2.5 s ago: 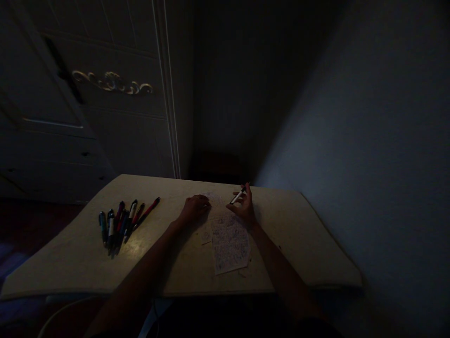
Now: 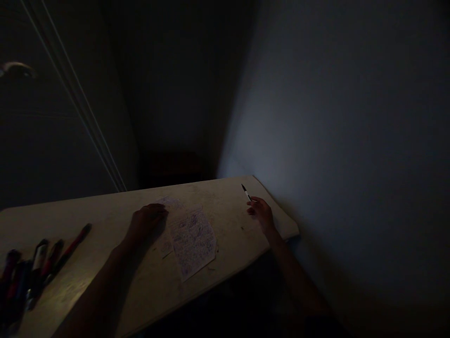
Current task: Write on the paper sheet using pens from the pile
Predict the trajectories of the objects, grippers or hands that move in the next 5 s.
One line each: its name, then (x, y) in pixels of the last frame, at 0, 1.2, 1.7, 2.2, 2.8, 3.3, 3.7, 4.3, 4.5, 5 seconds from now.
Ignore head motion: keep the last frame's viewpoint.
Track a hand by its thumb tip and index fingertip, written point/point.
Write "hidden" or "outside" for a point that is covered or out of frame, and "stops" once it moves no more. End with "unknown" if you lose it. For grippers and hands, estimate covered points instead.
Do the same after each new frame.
white pen with black grip: (247, 193) (248, 203) stops
white-barreled click pen: hidden hidden outside (59, 249) (179, 199) (173, 204) (175, 204) (180, 203) (180, 204) (181, 208)
left hand: (164, 213)/(167, 213) (58, 272)/(53, 262) outside (28, 281)/(5, 286) (177, 210)/(177, 204) (184, 204)/(182, 202) (183, 206)/(182, 202) (181, 200)/(181, 199) (183, 201)/(180, 203) (185, 205)/(180, 201)
right hand: (251, 202)/(251, 198) (253, 216)/(253, 214) unknown

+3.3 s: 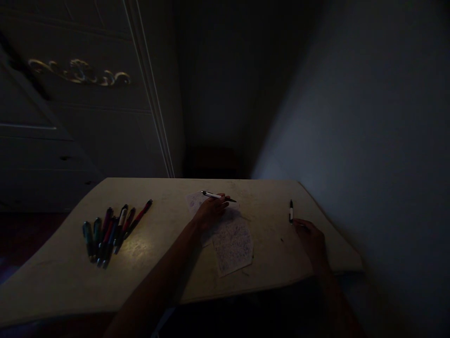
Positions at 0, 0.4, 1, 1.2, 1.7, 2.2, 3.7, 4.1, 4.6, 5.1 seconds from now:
white-barreled click pen: (215, 196) (217, 196) (221, 196) (221, 198) (222, 202) (226, 202) (231, 205) stops
left hand: (225, 198)/(223, 195) (225, 200)/(223, 196) (223, 194)/(222, 193) (225, 195)/(221, 197) (227, 199)/(221, 195) (223, 203)/(224, 199) (226, 207)/(225, 207) (226, 205)/(225, 215) (227, 208)/(228, 204) (229, 209)/(228, 207)
right hand: (293, 222)/(292, 221) (237, 196)/(235, 207) (237, 194)/(238, 208) (237, 193)/(238, 208) (238, 194)/(240, 209) (243, 193)/(243, 209) (249, 192)/(250, 207) stops

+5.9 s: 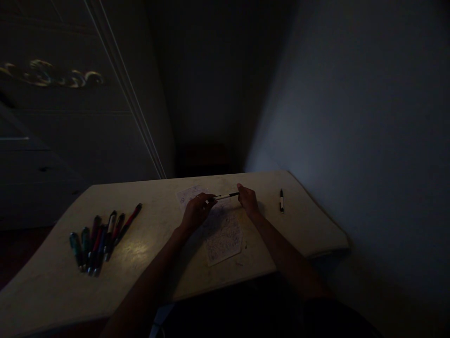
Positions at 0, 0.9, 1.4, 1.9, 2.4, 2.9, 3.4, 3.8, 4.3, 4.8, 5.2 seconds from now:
white-barreled click pen: (223, 196) (221, 197) (218, 195) (218, 196) (217, 194) (215, 196) (208, 194) (206, 198) stops
left hand: (216, 201)/(215, 198) (212, 197)/(211, 205) (211, 195)/(209, 199) (213, 197)/(211, 202) (214, 198)/(209, 191) (208, 193)/(206, 205) (207, 194)/(206, 193) (204, 198)/(206, 196) (198, 197)/(203, 195) (206, 201)/(205, 197) (211, 203)/(213, 197)
right hand: (238, 183)/(241, 197) (236, 184)/(238, 197) (235, 184)/(236, 195) (234, 186)/(234, 193) (233, 188)/(234, 189) (230, 193)/(234, 186) stops

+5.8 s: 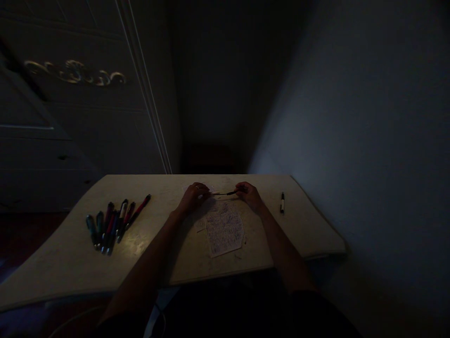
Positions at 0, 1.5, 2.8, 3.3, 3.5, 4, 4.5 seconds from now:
left hand: (210, 194)/(211, 194) (212, 198)/(211, 197) (223, 198)/(218, 205) (223, 193)/(222, 197) (224, 198)/(223, 191) (219, 195)/(220, 194) (222, 199)/(219, 201)
right hand: (236, 193)/(237, 187) (237, 190)/(238, 187) (229, 186)/(232, 198) (231, 185)/(234, 197) (232, 183)/(235, 196) (230, 185)/(233, 198) (229, 185)/(233, 199)

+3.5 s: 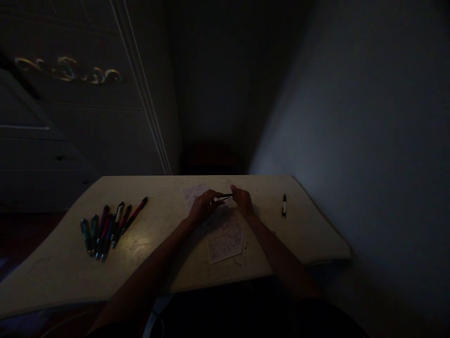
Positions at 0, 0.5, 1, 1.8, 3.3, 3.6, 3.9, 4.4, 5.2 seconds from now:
black pen grip section: (227, 195) (225, 197) (225, 199) (220, 197) (217, 198) (216, 198) (216, 198) (216, 197) (209, 198)
left hand: (224, 201)/(223, 194) (218, 197)/(220, 197) (221, 201)/(219, 204) (217, 192)/(216, 201) (217, 196)/(217, 190) (216, 195)/(214, 200) (216, 195)/(213, 198) (215, 194)/(212, 201) (207, 198)/(210, 196)
right hand: (232, 186)/(236, 199) (230, 188)/(233, 201) (229, 188)/(233, 201) (224, 192)/(222, 199) (223, 200)/(220, 199) (221, 201)/(222, 199) (221, 200)/(222, 199) (221, 198)/(223, 198) (235, 195)/(229, 192)

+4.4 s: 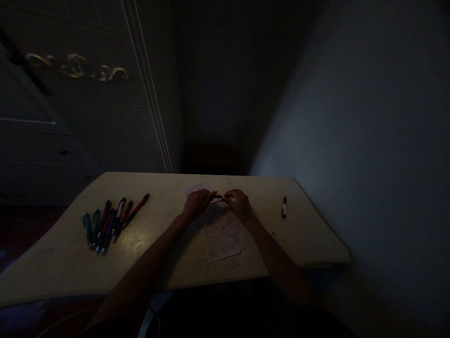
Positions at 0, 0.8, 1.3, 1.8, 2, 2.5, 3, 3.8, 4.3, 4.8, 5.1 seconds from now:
black pen grip section: (217, 196) (209, 197) (208, 201) (208, 200) (208, 200) (210, 200) (214, 196) (220, 198) (221, 200) stops
left hand: (215, 193)/(213, 200) (208, 197)/(211, 195) (205, 195)/(208, 193) (199, 193)/(203, 190) (203, 195)/(207, 192) (207, 201)/(210, 198) (210, 197)/(212, 198) (216, 201)/(219, 200) (216, 202)/(219, 198) (215, 203)/(218, 201) (217, 205)/(218, 204)
right hand: (222, 198)/(223, 197) (235, 195)/(229, 192) (239, 190)/(236, 188) (243, 187)/(247, 199) (239, 188)/(247, 201) (236, 190)/(239, 203) (233, 193)/(233, 199) (227, 198)/(226, 198) (224, 202)/(224, 200) stops

